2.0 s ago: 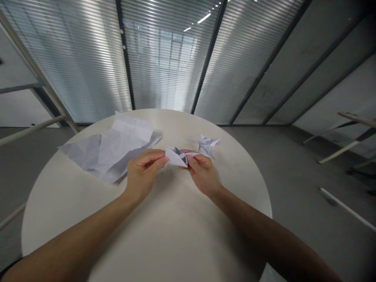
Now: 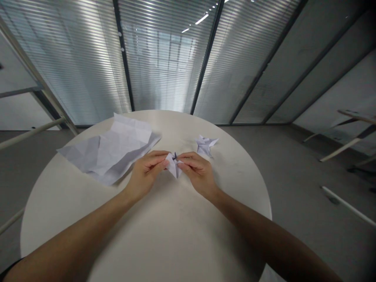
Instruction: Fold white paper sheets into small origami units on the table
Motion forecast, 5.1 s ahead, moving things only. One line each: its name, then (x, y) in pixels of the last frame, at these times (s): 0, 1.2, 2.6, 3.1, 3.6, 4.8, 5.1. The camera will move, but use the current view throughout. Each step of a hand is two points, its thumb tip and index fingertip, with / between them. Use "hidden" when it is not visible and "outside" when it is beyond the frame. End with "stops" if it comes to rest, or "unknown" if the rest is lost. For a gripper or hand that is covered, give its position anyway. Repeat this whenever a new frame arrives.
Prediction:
white origami paper: (173, 164) (173, 161) (173, 173) (173, 167) (178, 167) (176, 173) (177, 174)
left hand: (168, 162)/(174, 165) (175, 167)/(169, 160) (166, 167)/(166, 168) (162, 164)/(161, 165) (170, 176)/(173, 169) (173, 169)/(173, 167) (175, 170)/(174, 169)
right hand: (180, 164)/(175, 163) (178, 165)/(176, 162) (179, 176)/(174, 171) (186, 165)/(189, 166) (189, 166)/(183, 165) (176, 170)/(177, 174) (177, 170)/(179, 173)

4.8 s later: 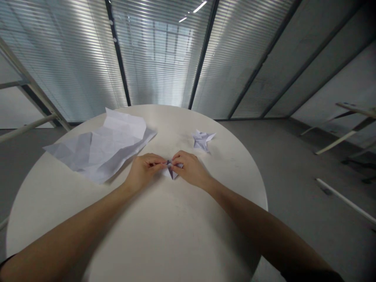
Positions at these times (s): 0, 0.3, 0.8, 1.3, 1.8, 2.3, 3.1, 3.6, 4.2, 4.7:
white origami paper: (170, 169) (171, 170) (171, 170) (170, 159) (175, 159) (170, 160) (164, 153) (169, 157) (171, 162) (168, 162)
left hand: (167, 165)/(167, 163) (169, 166)/(169, 165) (167, 168)/(165, 172) (168, 159)/(166, 162) (164, 168)/(172, 156) (162, 164)/(168, 149) (163, 159)/(157, 152) (160, 158)/(165, 161) (164, 163)/(165, 148) (163, 163)/(163, 149)
right hand: (171, 166)/(172, 170) (172, 166)/(173, 169) (173, 167)/(175, 164) (173, 167)/(168, 150) (176, 165)/(169, 151) (172, 165)/(164, 152) (174, 157)/(176, 151) (178, 154)/(174, 160) (177, 154)/(179, 152) (174, 158)/(173, 155)

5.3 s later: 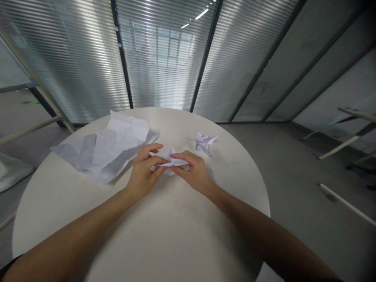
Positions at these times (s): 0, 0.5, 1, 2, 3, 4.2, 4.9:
white origami paper: (172, 162) (170, 157) (175, 166) (173, 166) (169, 153) (171, 161) (169, 161)
left hand: (167, 164)/(167, 164) (164, 162)/(162, 143) (173, 182)/(175, 151) (161, 167)/(171, 157) (163, 161)/(161, 151) (162, 162)/(162, 145) (162, 160)/(163, 161)
right hand: (172, 167)/(170, 158) (174, 162)/(175, 157) (176, 167)/(171, 151) (173, 167)/(167, 154) (178, 159)/(179, 148) (184, 153)/(184, 149) (178, 157)/(176, 158)

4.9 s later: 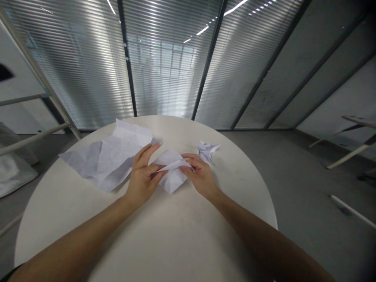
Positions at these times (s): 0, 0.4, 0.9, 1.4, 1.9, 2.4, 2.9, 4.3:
white origami paper: (172, 170) (175, 174) (175, 169) (178, 167) (176, 167) (162, 165) (170, 160) (175, 161)
left hand: (166, 169)/(167, 170) (166, 169)/(164, 173) (168, 171)/(163, 154) (175, 187)/(177, 159) (166, 176)/(176, 168) (153, 163)/(160, 163) (155, 161)/(159, 163) (154, 162)/(148, 163)
right hand: (181, 167)/(180, 168) (185, 165)/(183, 167) (179, 173)/(174, 169) (179, 171)/(175, 171) (173, 176)/(168, 172) (181, 169)/(176, 164) (185, 171)/(185, 160) (195, 160)/(198, 160)

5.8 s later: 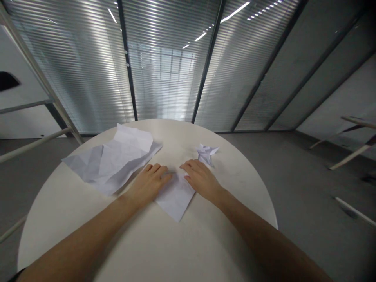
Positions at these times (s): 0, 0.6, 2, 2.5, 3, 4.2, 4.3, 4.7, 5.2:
white origami paper: (176, 194) (175, 194) (184, 171) (175, 176) (178, 170) (127, 142) (119, 140) (102, 131) (113, 150)
left hand: (162, 180)/(171, 177) (167, 182)/(166, 180) (160, 169)/(160, 160) (148, 155)/(151, 153) (171, 188)/(178, 174) (128, 138)/(128, 140) (127, 137)/(127, 139) (75, 135)/(74, 134) (116, 159)/(108, 142)
right hand: (185, 178)/(179, 171) (187, 193)/(179, 187) (198, 157)/(193, 157) (195, 158)/(190, 160) (195, 159)/(193, 160) (152, 201)/(159, 154) (147, 197)/(155, 152) (155, 126)/(155, 134) (147, 154)/(155, 143)

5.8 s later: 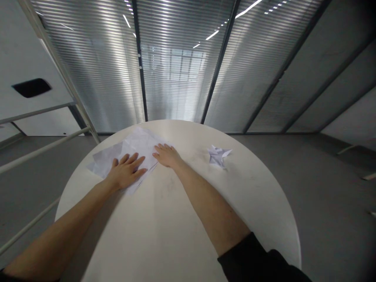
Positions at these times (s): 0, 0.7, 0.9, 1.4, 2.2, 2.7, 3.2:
white origami paper: (135, 153) (143, 152) stops
white origami paper boat: (216, 159) (215, 159) (212, 159) (189, 177) (188, 179) (193, 179) (191, 179)
left hand: (145, 169)/(144, 158) (153, 159)/(147, 147) (171, 162)/(166, 147) (180, 171)/(187, 166) (183, 170)/(183, 169) (187, 192)/(192, 167) (181, 183)/(189, 170)
right hand: (155, 154)/(155, 149) (220, 168)/(220, 163) (217, 166)/(217, 167) (196, 179)/(195, 178) (189, 187)/(186, 164) (194, 183)/(184, 171) (191, 186)/(183, 171)

